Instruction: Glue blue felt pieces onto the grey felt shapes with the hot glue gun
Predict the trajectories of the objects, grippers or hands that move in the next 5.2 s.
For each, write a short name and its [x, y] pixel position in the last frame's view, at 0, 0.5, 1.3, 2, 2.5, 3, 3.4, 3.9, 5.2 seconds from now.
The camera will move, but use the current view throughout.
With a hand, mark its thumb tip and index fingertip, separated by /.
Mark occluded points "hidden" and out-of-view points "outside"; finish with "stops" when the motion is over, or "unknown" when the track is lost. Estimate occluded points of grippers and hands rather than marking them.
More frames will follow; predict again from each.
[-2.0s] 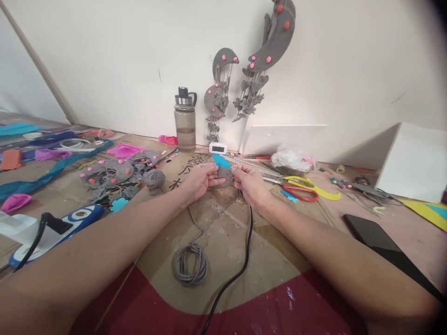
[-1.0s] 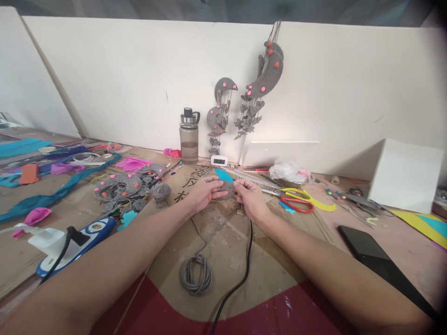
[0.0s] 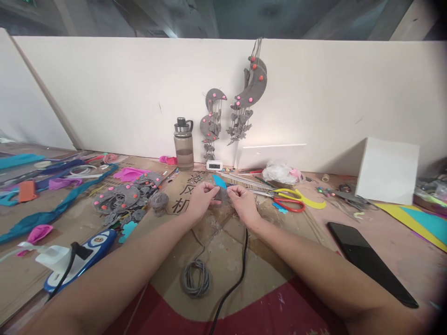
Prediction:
blue felt crescent partly wrapped in grey yarn: [220, 187] [218, 186] [224, 183] [220, 180] [200, 171] [201, 171] [203, 171] stops
blue hot glue gun: hidden hidden hidden hidden [229, 188] [237, 183] [228, 177] [226, 182] hidden
left hand: [221, 188]/[215, 190] [223, 193]/[218, 186] [221, 186]/[222, 185] [215, 179]/[214, 180] [196, 174]/[196, 174] [200, 173]/[198, 173] [202, 175]/[201, 174] stops
right hand: [227, 189]/[226, 192] [222, 190]/[219, 191] [224, 186]/[221, 190] [220, 192]/[216, 196] [226, 192]/[233, 192] [236, 192]/[236, 191] [225, 191]/[225, 183] [221, 195]/[221, 184] unknown

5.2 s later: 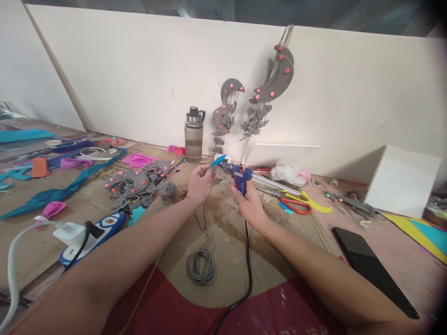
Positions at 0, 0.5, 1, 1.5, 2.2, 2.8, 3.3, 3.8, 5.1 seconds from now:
blue felt crescent partly wrapped in grey yarn: [217, 164] [216, 164] [216, 165] [219, 166] [218, 164] [221, 163] [220, 160] [222, 164] [226, 168]
blue hot glue gun: hidden [241, 174] [239, 175] [237, 178] [245, 174] [240, 184] [230, 181] stops

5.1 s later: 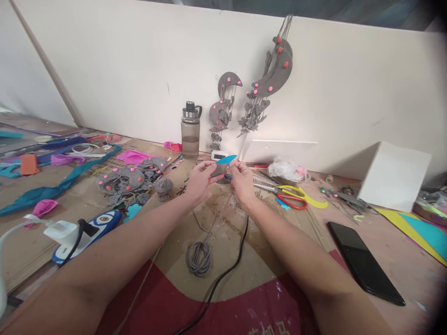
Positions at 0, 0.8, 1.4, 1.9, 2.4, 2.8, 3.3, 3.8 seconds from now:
left hand: [218, 165]/[216, 165] [214, 168]/[215, 168] [217, 167]/[215, 169] [222, 174]/[215, 171] [219, 172]/[217, 171] stops
right hand: [230, 162]/[228, 168] [225, 166]/[226, 172] [224, 167]/[225, 173] [229, 166]/[229, 172] [221, 171]/[219, 173] [224, 171]/[227, 169] stops

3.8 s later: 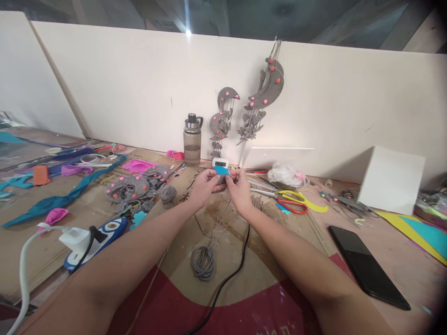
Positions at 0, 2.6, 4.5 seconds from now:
blue felt crescent partly wrapped in grey yarn: [221, 174] [210, 168] [202, 170]
blue hot glue gun: [229, 184] [229, 184] [239, 179]
coiled length of grey yarn: [203, 262] [227, 251] [226, 249]
left hand: [222, 176]/[218, 176] [210, 166]/[205, 170] [203, 169]/[198, 171]
right hand: [227, 176]/[230, 175] [232, 163]/[230, 165] [240, 186]/[242, 185]

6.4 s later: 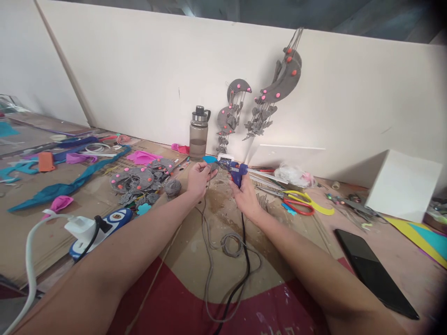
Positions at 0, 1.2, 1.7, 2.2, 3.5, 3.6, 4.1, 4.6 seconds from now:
blue felt crescent partly wrapped in grey yarn: [212, 165] [212, 165] [211, 164] [213, 166] [224, 172] [224, 171] [226, 174] [227, 174]
blue hot glue gun: [235, 170] [232, 173] [237, 171] [244, 173] [249, 187] [249, 187] hidden hidden
left hand: [213, 164]/[208, 167] [215, 164]/[209, 167] [213, 163]/[207, 166] [214, 166]/[208, 168] [222, 176]/[220, 174] [222, 175]/[220, 173] [226, 176]/[221, 175] [228, 175]/[222, 175]
right hand: [230, 181]/[231, 171] [226, 184]/[227, 176] [232, 181]/[234, 173] [239, 179]/[239, 180] [220, 183]/[224, 182] [223, 181]/[224, 183] [237, 176]/[236, 178] [238, 175]/[235, 178]

